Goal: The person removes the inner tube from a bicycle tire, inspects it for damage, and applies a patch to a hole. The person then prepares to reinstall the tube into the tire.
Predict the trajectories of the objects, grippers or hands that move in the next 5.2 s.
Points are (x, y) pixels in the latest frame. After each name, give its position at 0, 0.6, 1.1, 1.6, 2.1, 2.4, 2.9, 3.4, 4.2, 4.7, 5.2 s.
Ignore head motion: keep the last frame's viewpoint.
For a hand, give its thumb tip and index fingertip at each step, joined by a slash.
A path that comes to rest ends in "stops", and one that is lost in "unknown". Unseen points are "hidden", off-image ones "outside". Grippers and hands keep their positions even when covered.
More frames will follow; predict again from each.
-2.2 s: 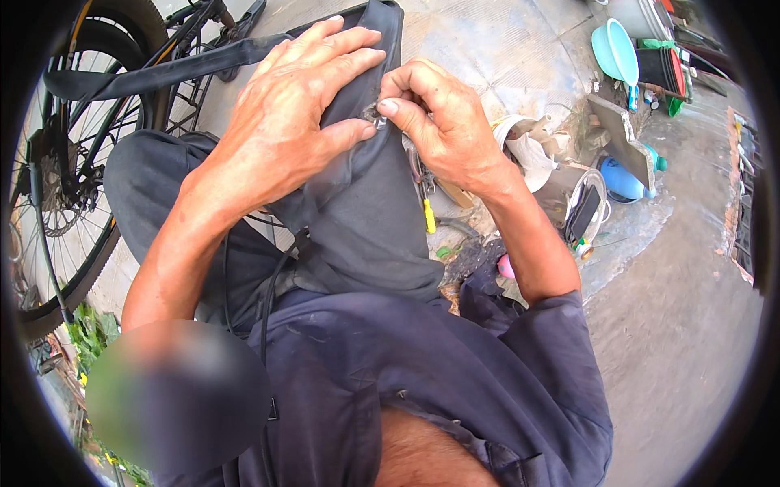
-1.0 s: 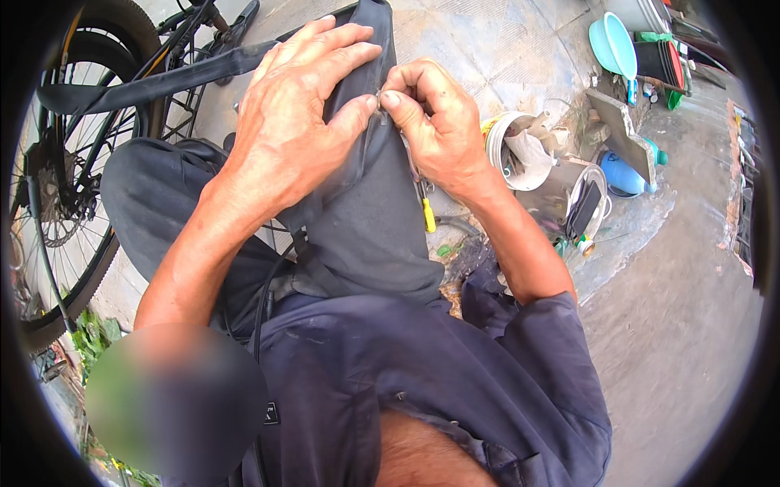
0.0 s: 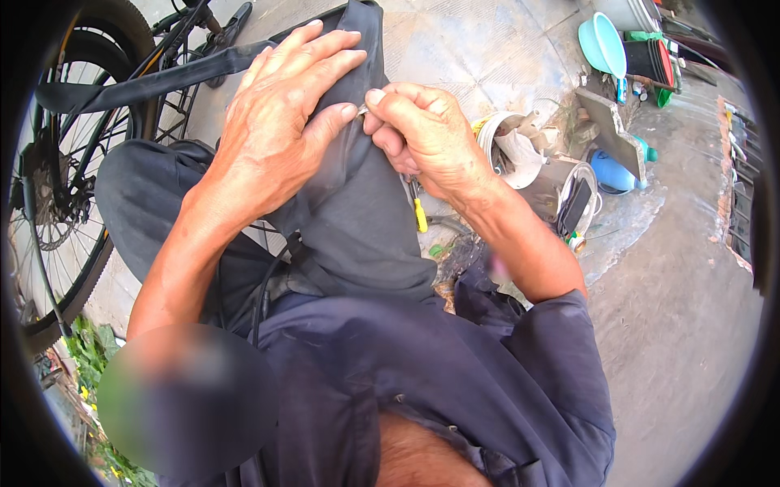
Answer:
black rubber inner tube: (350, 85) (358, 96) (357, 92) (353, 93) (350, 97) (352, 103) (354, 85) (317, 83) (197, 151) (214, 159) (236, 168)
round patch with clear film: (362, 111) (368, 119) (373, 113) (371, 114) (373, 116) (372, 108) (375, 100) (349, 86) (198, 109) (203, 111) (220, 115)
left hand: (338, 105)/(355, 56) (337, 116)/(359, 68) (352, 112)/(366, 60) (343, 109)/(366, 57) (345, 113)/(368, 55) (346, 129)/(367, 58) (349, 139)/(313, 128) (324, 113)/(324, 115) (174, 144)/(193, 145) (189, 152)/(197, 147) (206, 162)/(217, 146)
right hand: (371, 96)/(368, 128) (384, 111)/(374, 142) (378, 94)/(380, 128) (368, 99)/(385, 133) (364, 92)/(384, 131) (375, 89)/(393, 125) (374, 115)/(381, 115) (339, 118)/(327, 110) (207, 130)/(202, 118) (219, 126)/(202, 118) (248, 116)/(234, 116)

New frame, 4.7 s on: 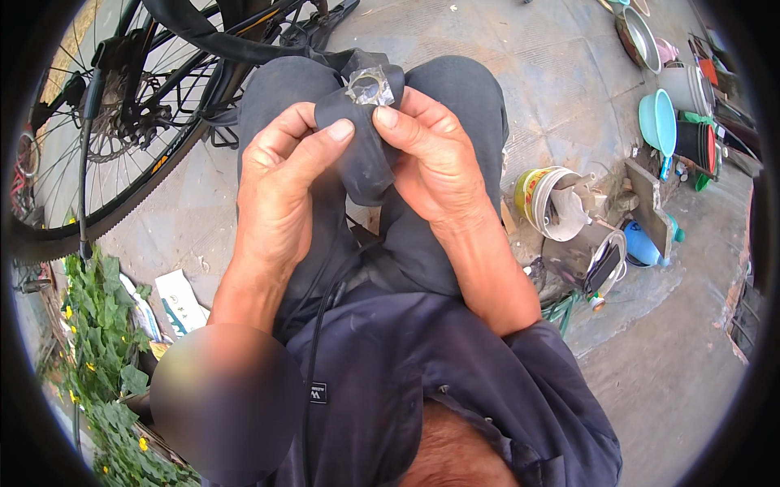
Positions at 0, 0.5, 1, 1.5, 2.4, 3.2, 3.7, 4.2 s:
black rubber inner tube: (363, 136) (389, 153) (388, 137) (388, 163) (350, 149) (357, 153) (358, 149) (345, 149)
round patch with clear film: (368, 88) (391, 100) (409, 113) (386, 122) (384, 131) (388, 140) (386, 140) (375, 148)
left hand: (340, 119)/(345, 118) (370, 136)/(375, 125) (404, 150)/(391, 134) (370, 156)/(371, 126) (385, 163)/(390, 144) (386, 171)/(397, 161) (388, 168)/(398, 166) (369, 178)/(381, 170)
right hand: (384, 109)/(360, 93) (420, 113)/(396, 105) (433, 121)/(409, 119) (427, 127)/(392, 133) (419, 161)/(424, 138) (406, 152)/(415, 136) (398, 168)/(416, 144) (377, 126)/(406, 169)

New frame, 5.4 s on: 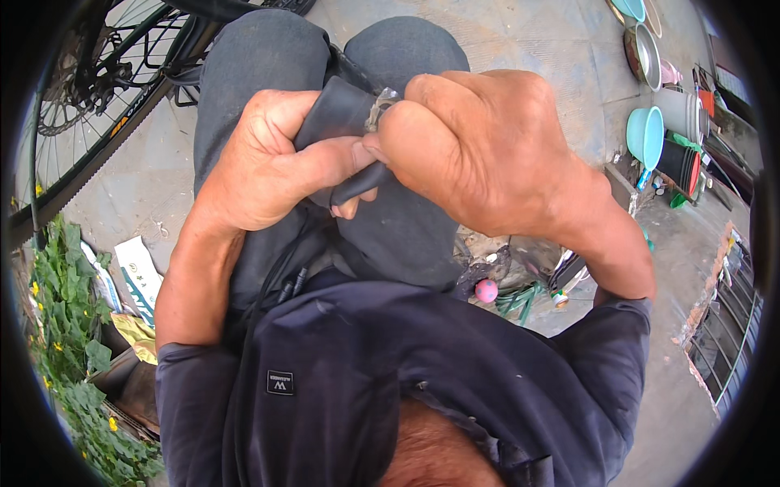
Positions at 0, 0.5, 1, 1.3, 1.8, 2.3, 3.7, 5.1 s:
black rubber inner tube: (338, 117) (326, 105) (322, 99) (324, 103) (314, 102) (316, 94) (318, 94) (288, 99)
round patch with clear film: (379, 111) (365, 109) (366, 103) (359, 109) (348, 109) (348, 93) (354, 95) (316, 99)
left hand: (370, 148)/(382, 150) (355, 143)/(371, 144) (350, 132)/(370, 135) (356, 136)/(369, 144) (343, 137)/(354, 147) (340, 124)/(359, 138) (360, 131)/(363, 141) (324, 126)/(329, 158)
right hand: (389, 136)/(421, 138) (372, 88)/(397, 141) (365, 163)/(394, 109) (380, 136)/(397, 106) (354, 104)/(381, 116) (355, 111)/(389, 109) (357, 76)/(378, 115) (323, 70)/(333, 83)

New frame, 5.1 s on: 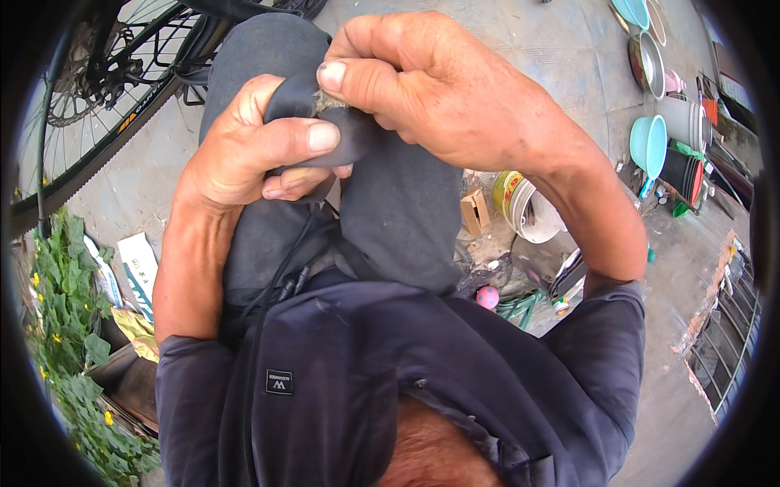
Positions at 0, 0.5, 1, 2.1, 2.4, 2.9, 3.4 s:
black rubber inner tube: (297, 100) (288, 148) (274, 181) (295, 156) (296, 168) (303, 149) (304, 201)
round patch with clear film: (324, 101) (261, 129) (280, 151) (272, 172) (270, 176) (278, 179) (285, 181)
left hand: (332, 126)/(336, 158) (255, 168)/(304, 154) (282, 204)/(264, 177) (261, 186)/(261, 191) (256, 180)/(261, 189) (295, 171)/(267, 195) (274, 167)/(263, 197)
right hand: (332, 73)/(341, 86) (329, 126)/(312, 170) (299, 178)/(288, 174) (288, 191)/(312, 209) (296, 190)/(312, 213) (295, 195)/(318, 202) (298, 173)/(324, 204)

